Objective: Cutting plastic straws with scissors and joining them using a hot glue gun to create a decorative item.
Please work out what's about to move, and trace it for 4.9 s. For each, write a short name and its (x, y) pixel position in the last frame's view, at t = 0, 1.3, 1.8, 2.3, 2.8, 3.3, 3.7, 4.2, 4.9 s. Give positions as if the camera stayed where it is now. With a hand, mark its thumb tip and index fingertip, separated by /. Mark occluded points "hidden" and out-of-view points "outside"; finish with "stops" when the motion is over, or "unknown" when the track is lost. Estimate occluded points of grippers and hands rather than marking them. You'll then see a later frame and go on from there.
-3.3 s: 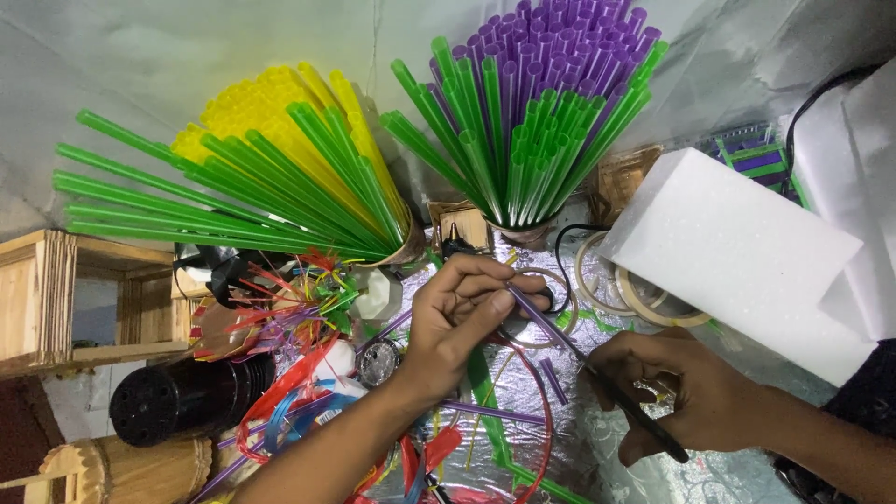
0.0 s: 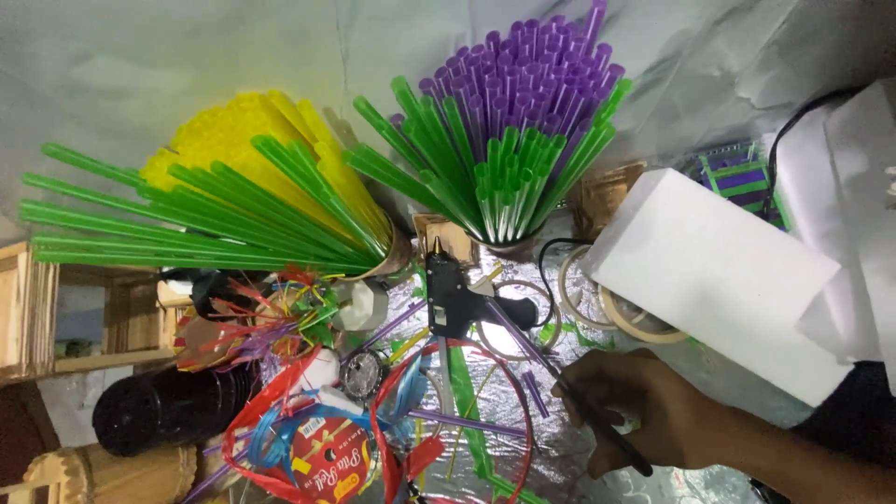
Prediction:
black-handled scissors: (571, 395) (570, 399) (570, 397) (560, 449) (561, 420) (576, 417) (573, 418) (567, 419) (569, 412)
purple straw piece: (519, 336) (515, 341) (518, 336) (500, 394) (505, 384) (519, 360) (514, 361) (479, 329) (483, 327)
right hand: (582, 468)/(563, 398) (581, 483)/(559, 405) (580, 478)/(565, 406) outside/(548, 439) outside/(554, 413) outside/(567, 392) outside/(562, 399) outside/(559, 412) outside/(558, 404)

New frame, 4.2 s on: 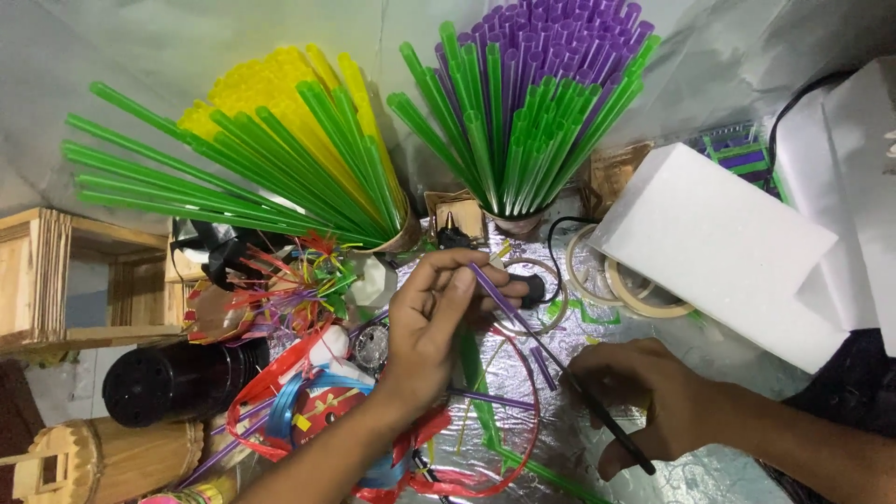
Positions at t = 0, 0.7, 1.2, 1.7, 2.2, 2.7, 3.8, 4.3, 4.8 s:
purple straw piece: (497, 295) (501, 294) (511, 296) (515, 299) (513, 298) (522, 304) (541, 323) (535, 317) (498, 283)
left hand: (469, 278)/(489, 262) (472, 276)/(489, 259) (480, 280)/(496, 264) (484, 282)/(498, 267) (483, 280)/(497, 265) (491, 283)/(505, 271) (527, 318)/(529, 283) (520, 315)/(514, 274) (463, 275)/(456, 268)

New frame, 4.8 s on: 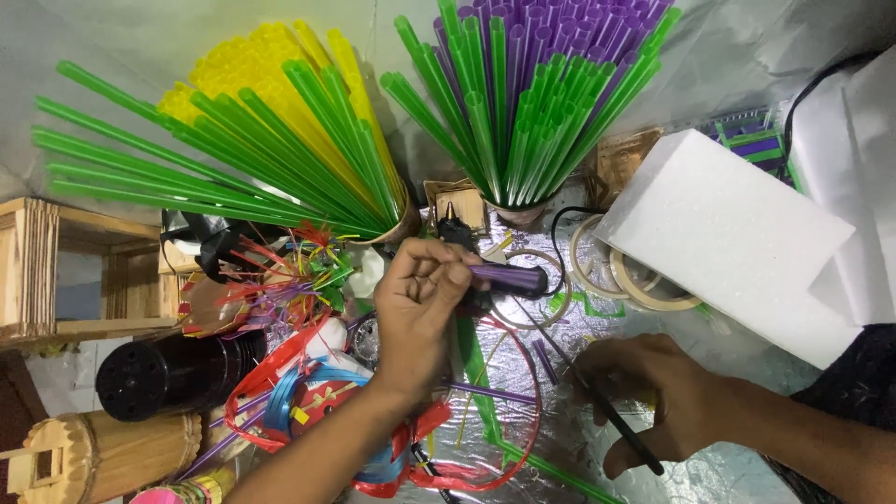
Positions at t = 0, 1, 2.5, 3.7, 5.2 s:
black-handled scissors: (584, 381) (629, 394) (592, 389) (599, 386) (592, 391)
purple straw piece: (501, 276) (464, 263) (488, 277) (523, 298) (516, 304)
left hand: (464, 268)/(457, 261) (486, 289)/(485, 250) (502, 298)/(511, 278) (520, 311)/(516, 276) (489, 279)/(498, 265)
right hand: (610, 474)/(574, 375) (638, 488)/(623, 375) (632, 491)/(587, 395) (637, 493)/(593, 395) (626, 490)/(586, 400)

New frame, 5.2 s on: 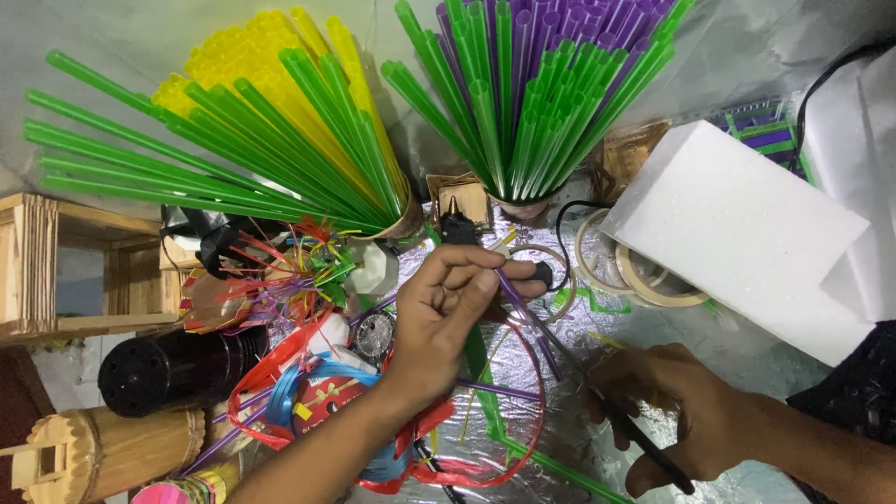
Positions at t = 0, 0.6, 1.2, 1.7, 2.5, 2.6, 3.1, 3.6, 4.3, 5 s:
black-handled scissors: (598, 392) (600, 390) (597, 386) (597, 384) (596, 381) (596, 381) (593, 379) (592, 376) (591, 440) (617, 380)
purple straw piece: (521, 304) (540, 322) (554, 330) (556, 328) (556, 325) (555, 325) (556, 326) (554, 323) (494, 293) (568, 345)
left hand: (493, 279)/(503, 264) (515, 299)/(527, 284) (531, 309)/(541, 288) (539, 319)/(544, 286) (541, 320)/(543, 294) (543, 320)/(543, 295) (541, 319)/(542, 296) (540, 317)/(541, 296) (466, 278)/(460, 249) (537, 336)/(531, 316)
right hand: (632, 494)/(592, 401) (632, 489)/(590, 392) (623, 482)/(586, 381) (623, 480)/(586, 373) (626, 477)/(581, 372) (625, 476)/(581, 370) (618, 474)/(582, 376) (609, 465)/(583, 370) outside/(599, 426) (664, 414)/(628, 383)

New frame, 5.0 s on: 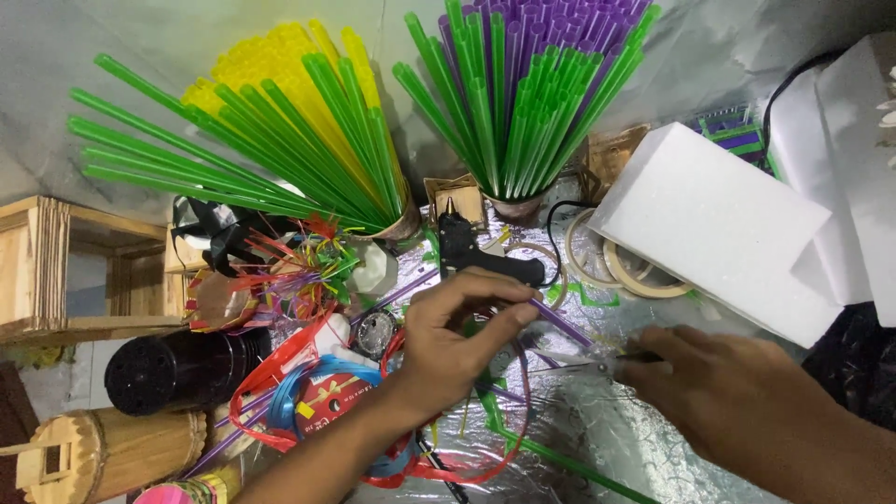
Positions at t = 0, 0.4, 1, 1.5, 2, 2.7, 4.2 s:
purple straw piece: (560, 322) (570, 339) (563, 336) (559, 322) (561, 321) (576, 317) (564, 334)
left hand: (531, 315)/(526, 297) (558, 350)/(548, 320) (555, 347)/(548, 325) (552, 335)/(547, 313) (550, 337)/(546, 315) (563, 348)/(564, 306) (559, 341)/(544, 324)
right hand: (652, 394)/(618, 365) (560, 361)/(568, 328) (561, 357)/(566, 335) (562, 345)/(565, 326) (568, 346)/(571, 331) (574, 332)/(581, 320) (571, 345)/(574, 338)

